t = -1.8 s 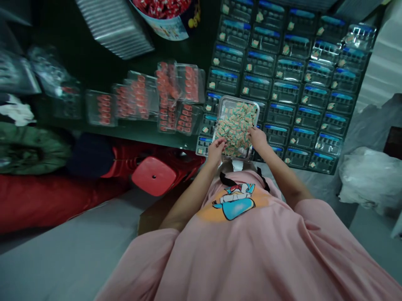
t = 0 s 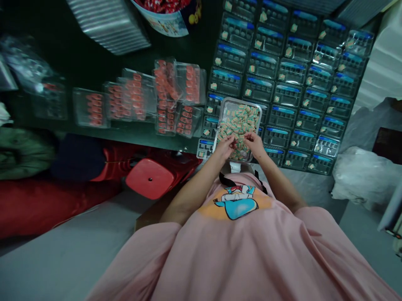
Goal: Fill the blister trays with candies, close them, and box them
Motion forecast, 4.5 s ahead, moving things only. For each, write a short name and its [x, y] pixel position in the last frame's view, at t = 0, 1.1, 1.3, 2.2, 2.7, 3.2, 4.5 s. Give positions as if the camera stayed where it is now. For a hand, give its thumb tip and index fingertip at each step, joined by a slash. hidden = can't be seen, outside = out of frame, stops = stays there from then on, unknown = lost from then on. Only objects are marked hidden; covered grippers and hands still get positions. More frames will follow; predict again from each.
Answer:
left hand: [237, 137]/[234, 139] [237, 138]/[233, 135] [237, 137]/[234, 134] [230, 136]/[227, 132] [232, 139]/[229, 134] [231, 141]/[228, 136] [235, 140]/[232, 134]
right hand: [242, 140]/[243, 137] [257, 124]/[256, 121] [251, 128]/[252, 125] [238, 135]/[240, 133] [236, 135]/[236, 131] [234, 138]/[234, 134] [235, 139]/[234, 134]

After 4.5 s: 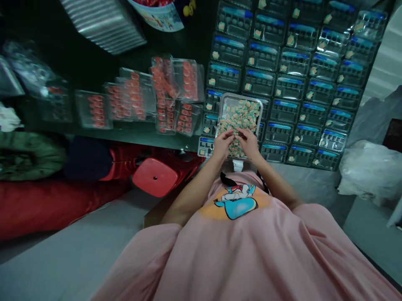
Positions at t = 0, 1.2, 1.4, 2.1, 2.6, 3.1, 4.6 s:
small green and orange candy bunch: [236, 134] [274, 115] stops
right hand: [236, 136]/[234, 130] [274, 114]/[274, 113] [273, 114]/[272, 113] [276, 113]/[273, 112] [276, 114]/[273, 113] [251, 128]/[248, 121] [233, 137]/[234, 135]

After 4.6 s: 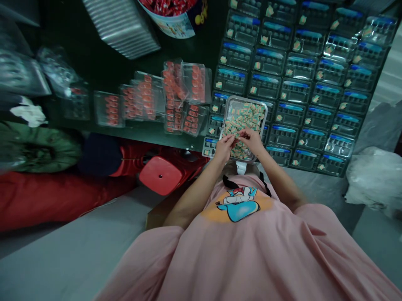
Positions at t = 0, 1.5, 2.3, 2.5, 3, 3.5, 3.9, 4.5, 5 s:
small green and orange candy bunch: hidden hidden hidden hidden [250, 127] [241, 138] [241, 142] [274, 139] [271, 137]
left hand: [236, 137]/[234, 136] [238, 138]/[236, 135] [233, 138]/[232, 134] [233, 137]/[232, 134] [234, 138]/[233, 134] [237, 139]/[236, 136] [241, 142]/[239, 139] [249, 145]/[247, 140] [245, 144]/[243, 139]
right hand: [237, 138]/[238, 136] [238, 137]/[239, 137] [247, 127]/[245, 127] [248, 128]/[245, 129] [249, 128]/[248, 130] [241, 138]/[239, 138] [242, 144]/[241, 141] [273, 141]/[272, 139] [272, 139]/[272, 138]

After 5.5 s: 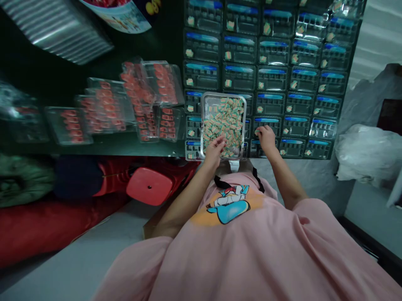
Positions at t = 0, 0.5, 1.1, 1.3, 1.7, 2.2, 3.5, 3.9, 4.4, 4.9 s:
left hand: [226, 142]/[223, 137] [223, 142]/[221, 138] [216, 144]/[213, 141] [215, 145]/[213, 141] [215, 145]/[213, 142] [217, 148]/[216, 143] [222, 143]/[226, 141] [221, 141]/[223, 141] [219, 143]/[218, 138] [218, 153]/[215, 150]
right hand: [259, 133]/[256, 131] [257, 133]/[255, 134] [223, 137]/[221, 136] [224, 136]/[222, 136] [235, 143]/[232, 142] [232, 146]/[228, 144] [225, 143]/[227, 141] [224, 142]/[227, 142] [230, 146]/[228, 144] [232, 151]/[232, 148]

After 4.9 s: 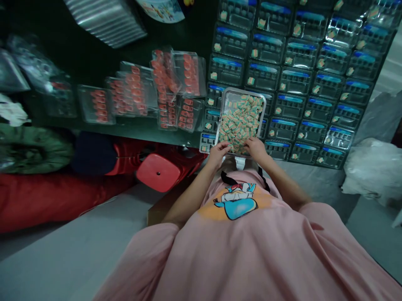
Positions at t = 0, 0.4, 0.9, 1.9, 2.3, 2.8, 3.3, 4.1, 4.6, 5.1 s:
small green and orange candy bunch: hidden hidden [240, 149] [232, 145] [235, 145] [260, 150] [264, 154] [265, 152] [263, 153] hidden
left hand: [232, 148]/[229, 145] [233, 151]/[230, 149] [236, 151]/[233, 148] [230, 147]/[227, 143] [234, 147]/[231, 143] [250, 149]/[249, 147] [246, 146]/[246, 144] [246, 145]/[246, 142] [240, 141]/[241, 139] [224, 137]/[222, 129]
right hand: [244, 148]/[244, 145] [244, 151]/[244, 151] [240, 149]/[241, 149] [237, 142]/[235, 142] [237, 145]/[235, 145] [261, 151]/[260, 150] [264, 155]/[264, 154] [266, 152]/[264, 153] [264, 152]/[263, 155] [257, 148]/[256, 146]

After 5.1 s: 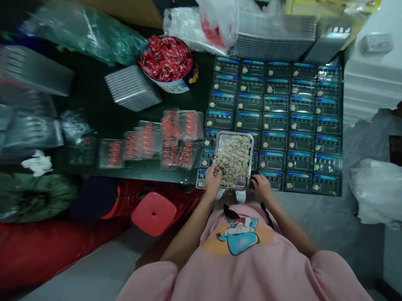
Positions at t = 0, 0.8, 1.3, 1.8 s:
metal tray of green and orange candies: [233, 160] [234, 162] [227, 157] [206, 143]
left hand: [221, 172]/[219, 165] [218, 170]/[217, 164] [200, 161]/[200, 155] [176, 154]/[176, 149]
right hand: [253, 180]/[252, 178] [250, 178]/[251, 178] [244, 179]/[247, 172] [232, 158]/[233, 152]

